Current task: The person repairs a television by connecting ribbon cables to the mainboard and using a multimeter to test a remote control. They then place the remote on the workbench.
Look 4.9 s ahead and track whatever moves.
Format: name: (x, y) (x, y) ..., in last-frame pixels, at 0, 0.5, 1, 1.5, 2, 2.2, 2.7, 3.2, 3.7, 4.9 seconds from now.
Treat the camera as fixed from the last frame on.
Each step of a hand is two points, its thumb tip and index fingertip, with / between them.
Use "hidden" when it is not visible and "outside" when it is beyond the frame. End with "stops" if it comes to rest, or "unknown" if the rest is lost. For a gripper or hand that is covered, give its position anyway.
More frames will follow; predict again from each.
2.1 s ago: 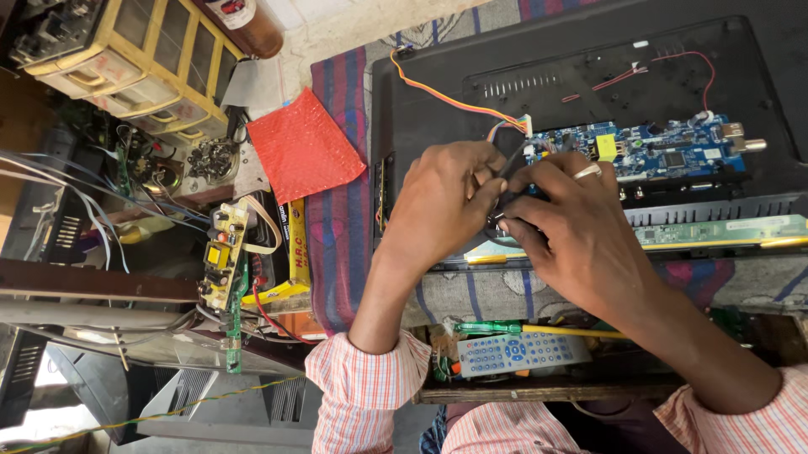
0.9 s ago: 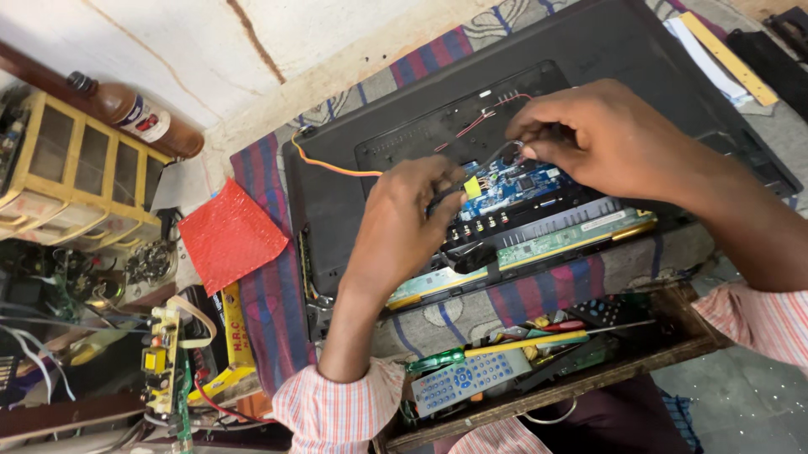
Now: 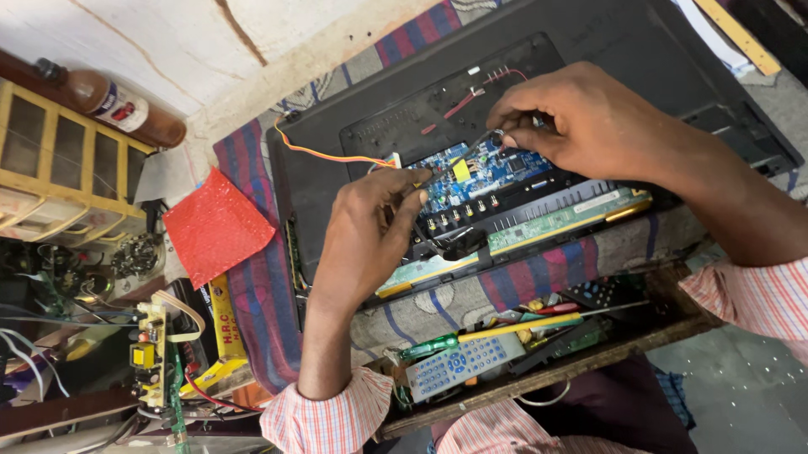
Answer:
black sleeved cable: (447, 168) (467, 151) (480, 138) (430, 187) (445, 178) (444, 178) (438, 178) (439, 177) (439, 178) hidden
left hand: (421, 194)/(423, 175) (477, 154)/(480, 117) (502, 141)/(491, 74) (410, 247)/(373, 187) (416, 308)/(400, 295) (419, 305)/(401, 294) (419, 300)/(403, 289) (427, 303)/(415, 291) (425, 305)/(411, 291) (463, 211)/(447, 142)
right hand: (505, 147)/(494, 126) (520, 146)/(495, 123) (523, 138)/(511, 111) (504, 156)/(489, 130) (501, 154)/(488, 137) (493, 156)/(483, 144) (489, 158)/(479, 147) (493, 158)/(483, 144) (492, 153)/(485, 139) (507, 160)/(492, 141)

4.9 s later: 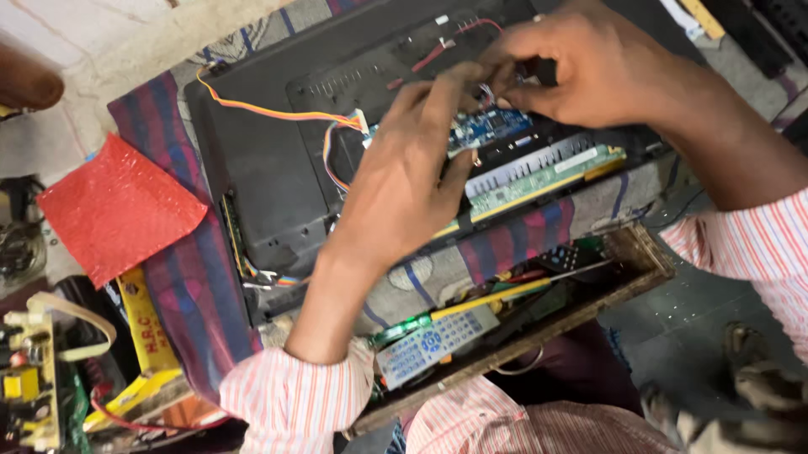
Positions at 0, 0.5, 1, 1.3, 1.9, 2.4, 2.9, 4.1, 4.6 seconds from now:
black sleeved cable: hidden hidden hidden hidden (363, 178) (357, 190) (381, 176) stops
left hand: (474, 154)/(471, 59) (511, 185)/(509, 60) (506, 173)/(506, 65) (511, 174)/(515, 67) (345, 193)/(335, 187) (350, 206)/(339, 183) (377, 215)/(354, 188) (374, 221)/(350, 191) (375, 228)/(352, 189)
right hand: (505, 100)/(489, 76) (498, 87)/(481, 52) (507, 81)/(484, 48) (509, 90)/(484, 62) (413, 153)/(385, 142) (393, 163)/(372, 158) (436, 263)/(421, 224) (428, 231)/(398, 216) (415, 225)/(401, 208)

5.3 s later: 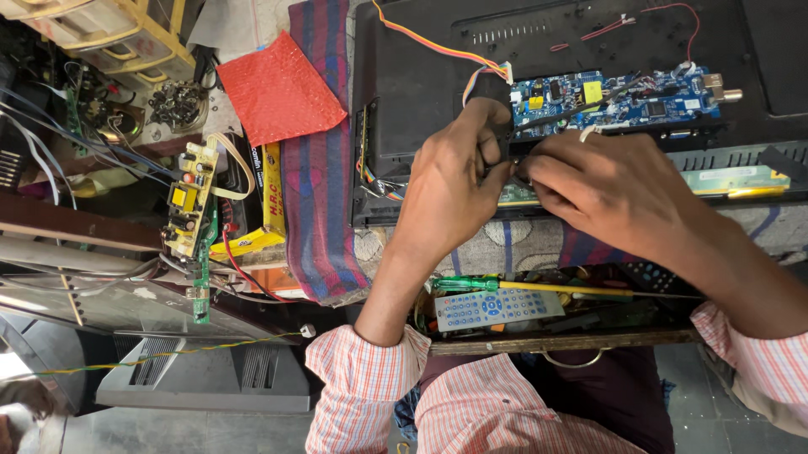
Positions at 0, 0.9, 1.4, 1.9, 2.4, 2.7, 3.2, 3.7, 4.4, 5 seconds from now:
black sleeved cable: (537, 122) (538, 120) (535, 120) (538, 120) (533, 123) (540, 123) (538, 126) (552, 128) (562, 124) (546, 123)
left hand: (504, 168)/(500, 117) (501, 182)/(505, 167) (503, 188)/(508, 164) (500, 190)/(507, 178) (514, 192)/(508, 178) (503, 187)/(501, 176) (496, 184)/(504, 166) (509, 181)/(509, 166) (531, 175)/(547, 125) (514, 177)/(520, 121)
right hand: (542, 194)/(538, 171) (561, 169)/(553, 158) (548, 186)/(546, 170) (536, 181)/(553, 172) (549, 175)/(549, 162) (571, 184)/(543, 177) (529, 186)/(548, 176) (541, 209)/(547, 195) (630, 145)/(628, 105) (614, 157)/(605, 119)

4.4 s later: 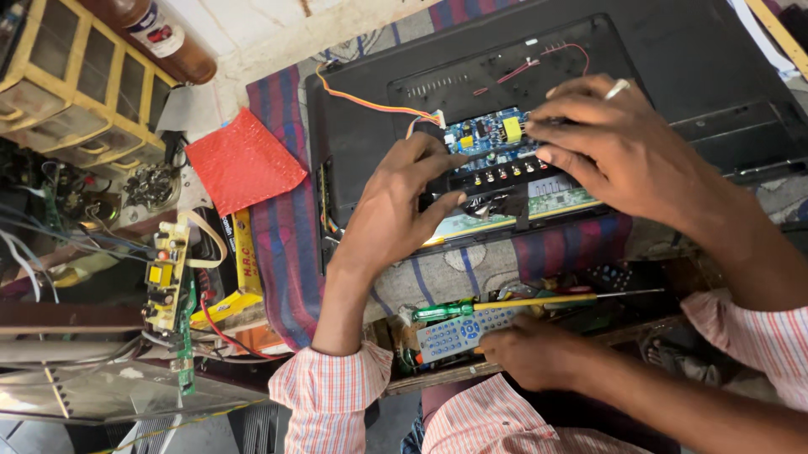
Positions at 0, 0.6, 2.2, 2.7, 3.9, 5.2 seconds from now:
multicolored ribbon cable: (381, 107) (381, 107) (399, 115) (424, 117) (534, 125) (459, 158)
left hand: (462, 202)/(464, 158) (447, 207)/(441, 158) (402, 131)/(398, 100) (431, 124)/(434, 108) (536, 117)/(536, 110) (458, 178)/(468, 151)
right hand: (539, 165)/(530, 132) (533, 175)/(518, 145) unknown

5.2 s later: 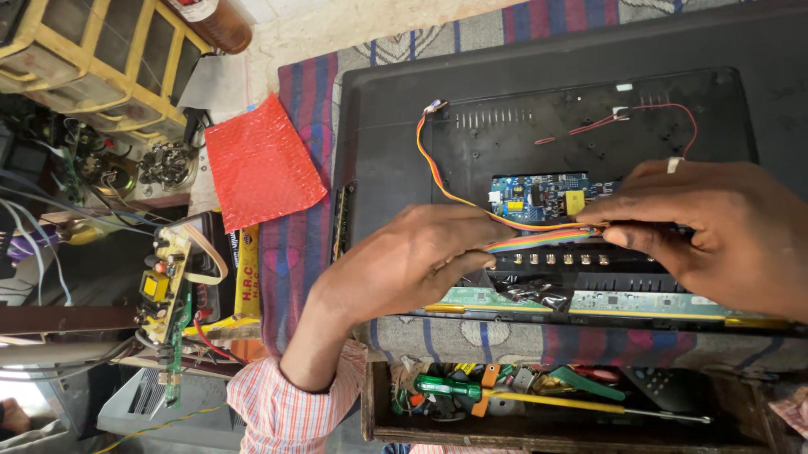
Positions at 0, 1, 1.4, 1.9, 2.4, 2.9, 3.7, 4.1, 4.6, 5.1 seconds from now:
multicolored ribbon cable: (499, 218) (504, 220) (498, 220) (502, 220) (505, 219) (514, 211) (506, 205) (510, 201) stops
left hand: (492, 268)/(510, 237) (491, 256)/(515, 231) (475, 251)/(505, 236) (478, 257)/(514, 232) (484, 251)/(515, 229) (523, 267)/(553, 245) (513, 266)/(561, 241) (519, 260)/(560, 225) (518, 260)/(558, 226) (513, 257)/(560, 218)
right hand: (611, 241)/(578, 217) (630, 251)/(571, 229) (619, 252)/(571, 232) (617, 256)/(575, 231) (646, 253)/(568, 233) (634, 258)/(574, 247) (625, 250)/(575, 238) (624, 243)/(596, 233) (610, 248)/(601, 245) (622, 250)/(583, 240)

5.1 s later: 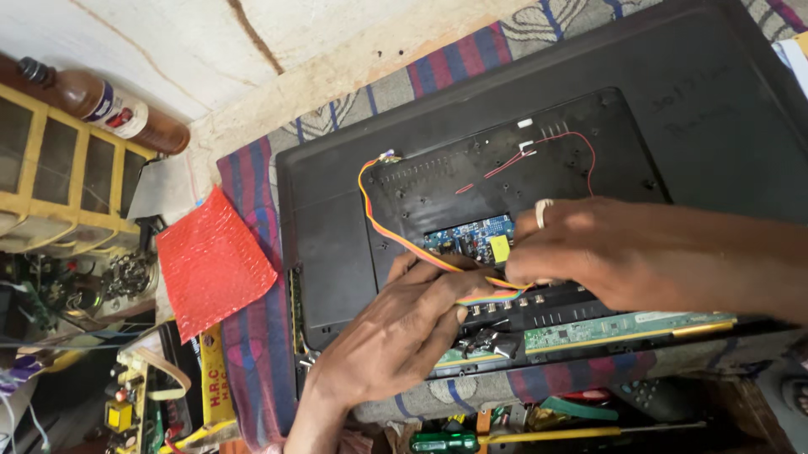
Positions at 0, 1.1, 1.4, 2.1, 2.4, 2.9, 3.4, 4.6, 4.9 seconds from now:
multicolored ribbon cable: (436, 261) (436, 262) (433, 261) (436, 260) (431, 253) (430, 262) (431, 279) (419, 283) (423, 286)
left hand: (455, 322)/(485, 279) (449, 328)/(489, 300) (452, 328)/(487, 300) (436, 330)/(455, 312) (397, 349)/(417, 308) (378, 366)/(388, 325) (374, 373)/(391, 341) (433, 352)/(451, 326) (429, 357)/(450, 327)
right hand: (562, 286)/(523, 283) (578, 285)/(528, 286) (559, 290)/(499, 288) (535, 307)/(510, 276) (546, 290)/(524, 262) (555, 296)/(522, 277) (560, 285)/(498, 290) (499, 305)/(491, 295) (529, 307)/(511, 299)

